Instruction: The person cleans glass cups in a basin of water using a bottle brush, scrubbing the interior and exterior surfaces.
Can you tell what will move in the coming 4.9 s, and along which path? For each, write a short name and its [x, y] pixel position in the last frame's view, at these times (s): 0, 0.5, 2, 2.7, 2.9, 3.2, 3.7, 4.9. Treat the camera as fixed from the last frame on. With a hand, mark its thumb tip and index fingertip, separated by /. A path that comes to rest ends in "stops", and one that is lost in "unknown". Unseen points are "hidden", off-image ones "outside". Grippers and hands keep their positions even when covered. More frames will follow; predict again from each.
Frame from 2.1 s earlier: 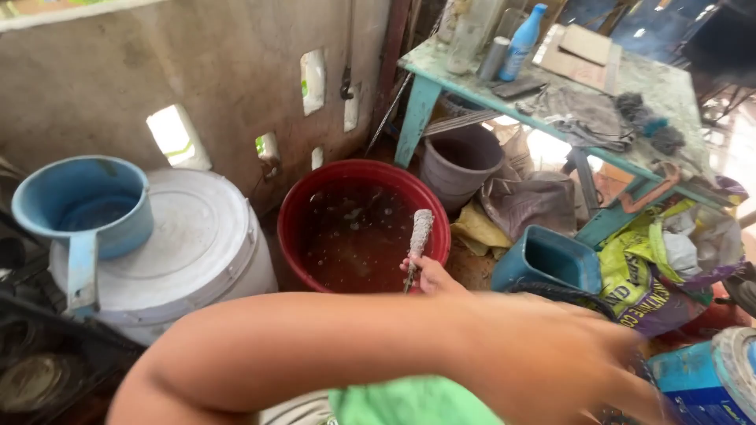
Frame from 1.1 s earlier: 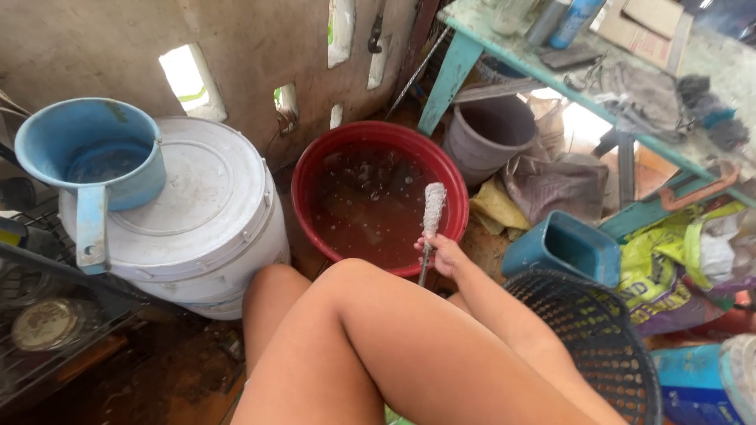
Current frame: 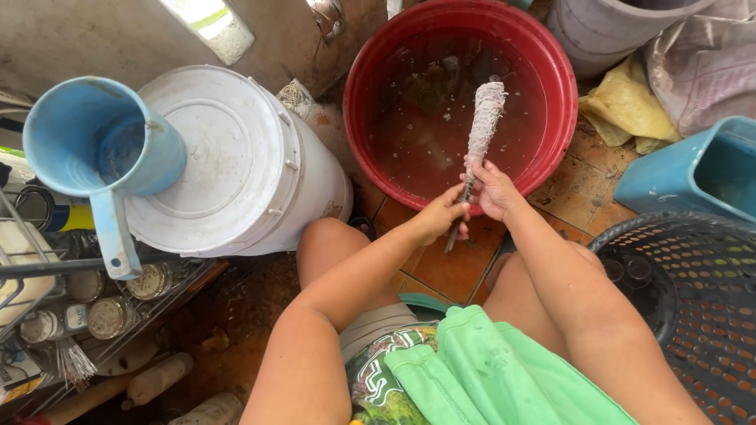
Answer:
white string-wrapped bottle brush: [477, 153] [370, 100] [391, 135] [448, 132] [456, 113] [470, 103] [512, 136] [460, 123]
clear glass cup: hidden hidden hidden [495, 123] [518, 101] [529, 111] [557, 104] [561, 96]
left hand: [469, 201]/[465, 181] [361, 111]/[357, 119] [373, 125]/[368, 129] [429, 138]/[417, 141] [438, 119]/[425, 120] [449, 106]/[440, 99] [503, 143]/[512, 124] [444, 137]/[456, 121]
right hand: [471, 161]/[471, 156] [516, 106]/[507, 116] [541, 89]/[529, 95] [568, 91]/[559, 102] [573, 95]/[569, 110] [567, 83]/[559, 92] [589, 87]/[561, 93] [547, 88]/[582, 80]

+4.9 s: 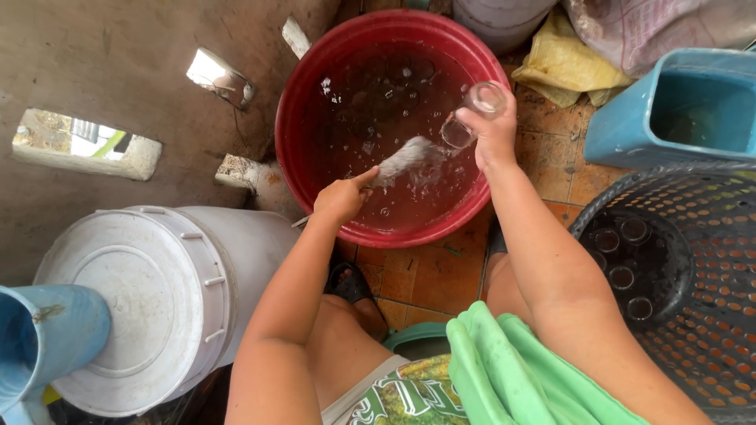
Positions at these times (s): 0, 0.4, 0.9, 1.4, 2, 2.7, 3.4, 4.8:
white string-wrapped bottle brush: [383, 174] [386, 203] [382, 173] [409, 171] [407, 157] [358, 146] [369, 153] [356, 173]
clear glass cup: [475, 113] [447, 107] [449, 116] [441, 114] [439, 125] [427, 121] [428, 122] [421, 134]
left hand: [371, 194]/[379, 171] [383, 212]/[374, 207] [380, 193]/[372, 169] [398, 188]/[399, 158] [403, 185]/[403, 155] [350, 166]/[340, 141] [364, 170]/[354, 141] [358, 186]/[356, 170]
right hand: [457, 112]/[491, 89] [461, 101]/[475, 108] [459, 114]/[453, 118] [448, 107]/[446, 110] [458, 110]/[448, 114] [430, 116]/[417, 117] [434, 113]/[421, 114] [432, 115]/[424, 119]

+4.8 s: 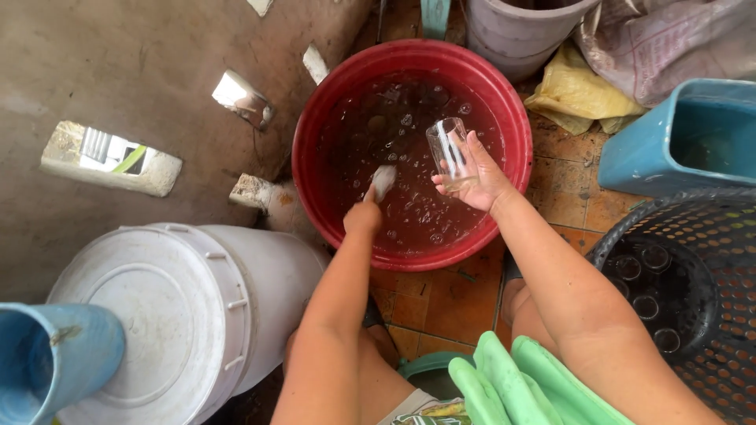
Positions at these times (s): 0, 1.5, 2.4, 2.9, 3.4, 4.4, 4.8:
white string-wrapped bottle brush: [378, 191] [399, 197] [427, 185] [396, 186] [416, 185] [392, 164] [418, 158]
clear glass cup: [451, 152] [486, 152] [478, 149] [481, 140] [477, 140] [456, 141] [451, 155]
left hand: [380, 205]/[377, 188] [397, 216]/[400, 196] [421, 209]/[427, 180] [394, 206]/[393, 184] [407, 199]/[404, 178] [390, 184]/[382, 158] [416, 190]/[414, 158]
right hand: [465, 133]/[452, 137] [506, 128]/[490, 142] [496, 130]/[475, 135] [493, 130]/[473, 136] [503, 124]/[479, 129] [466, 127]/[446, 133] [472, 125]/[453, 127]

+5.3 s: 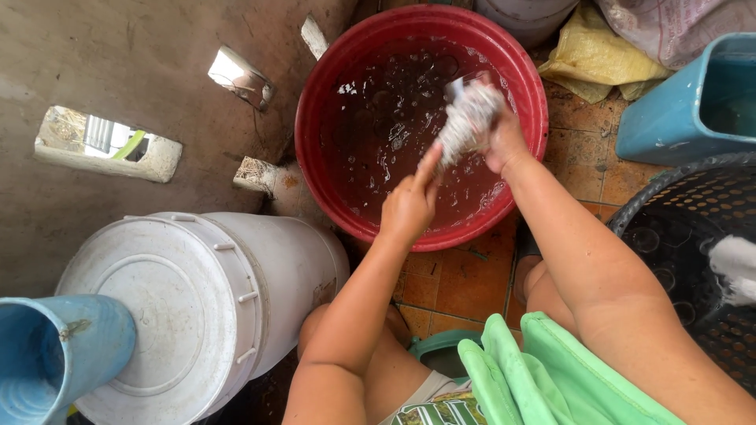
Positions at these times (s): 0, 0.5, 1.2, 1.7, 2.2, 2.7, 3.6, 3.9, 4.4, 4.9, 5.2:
white string-wrapped bottle brush: [449, 149] [459, 162] [418, 123] [410, 121] [351, 161] [336, 168] [423, 169] [451, 170] [465, 188] [459, 191] [451, 181]
clear glass cup: [469, 106] [487, 95] [454, 123] [455, 120] [468, 161] [411, 188] [466, 143] [479, 137] [493, 119] [488, 121] [497, 112]
left hand: [439, 182]/[440, 146] [444, 190]/[446, 155] [421, 158]/[410, 121] [416, 154]/[402, 115] [351, 181]/[342, 156] [334, 182]/[328, 160] [411, 184]/[428, 166] [431, 198]/[437, 167] [447, 225]/[442, 201] [443, 230]/[456, 219] [426, 225]/[424, 205]
right hand: [491, 91]/[475, 93] [507, 91]/[488, 93] [473, 97]/[452, 101] [469, 107]/[448, 105] [476, 148]/[485, 153] [430, 175]/[421, 189] [496, 112]/[468, 137] [507, 112]/[479, 123] [510, 86]/[501, 96] [511, 92]/[497, 100] [510, 80]/[504, 89]

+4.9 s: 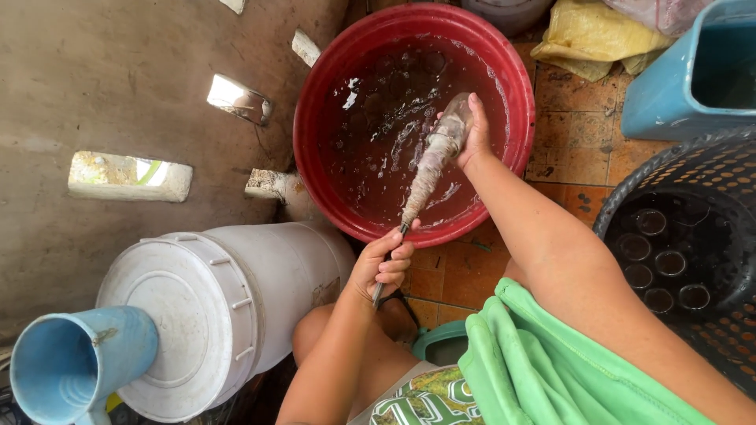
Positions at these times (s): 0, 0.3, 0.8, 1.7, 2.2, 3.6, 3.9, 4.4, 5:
white string-wrapped bottle brush: [417, 198] [411, 189] [420, 193] [419, 177] [419, 179] [389, 197] [408, 191] [387, 178] [407, 168]
clear glass cup: [455, 122] [459, 114] [469, 109] [446, 119] [445, 114] [477, 79] [472, 87] [455, 93] [454, 91]
left hand: [403, 236]/[418, 224] [388, 232]/[389, 212] [410, 242]/[409, 236] [405, 216]/[403, 194] [404, 217]/[404, 195] [375, 236]/[377, 213] [398, 221]/[405, 218] [390, 197]/[366, 168] [405, 198]/[390, 164]
right hand: [471, 93]/[464, 100] [464, 84]/[466, 89] [480, 85]/[477, 85] [458, 93]/[453, 99] [460, 88]/[449, 91] [460, 80]/[491, 54] [479, 66]/[470, 67] [462, 70]/[461, 75] [441, 75]/[463, 80]

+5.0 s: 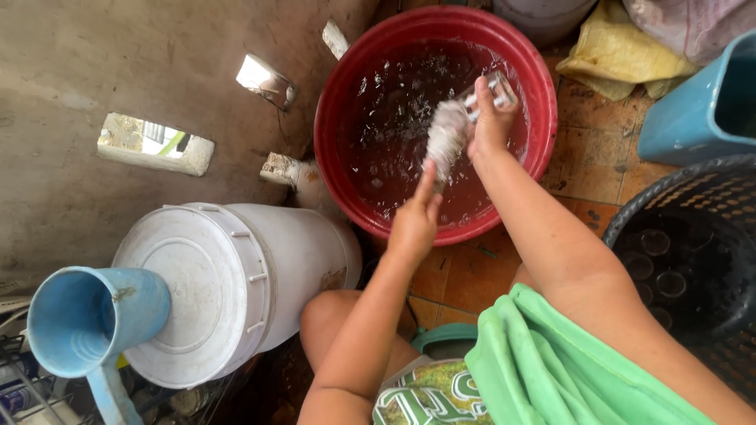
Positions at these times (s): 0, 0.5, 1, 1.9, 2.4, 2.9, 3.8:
white string-wrapped bottle brush: [438, 165] [441, 170] [428, 178] [421, 166] [405, 166] [416, 178] [404, 166]
clear glass cup: [487, 99] [482, 107] [458, 124] [455, 134] [451, 133] [452, 128] [443, 142]
left hand: [434, 195]/[421, 160] [442, 205]/[431, 170] [420, 207]/[409, 171] [419, 194]/[405, 158] [405, 196]/[391, 158] [408, 210]/[399, 173] [402, 202]/[391, 163]
right hand: [478, 82]/[496, 91] [469, 86]/[496, 94] [472, 99]/[454, 105] [469, 110]/[435, 120] [472, 107]/[432, 119] [463, 106]/[439, 114] [458, 114]/[420, 130]

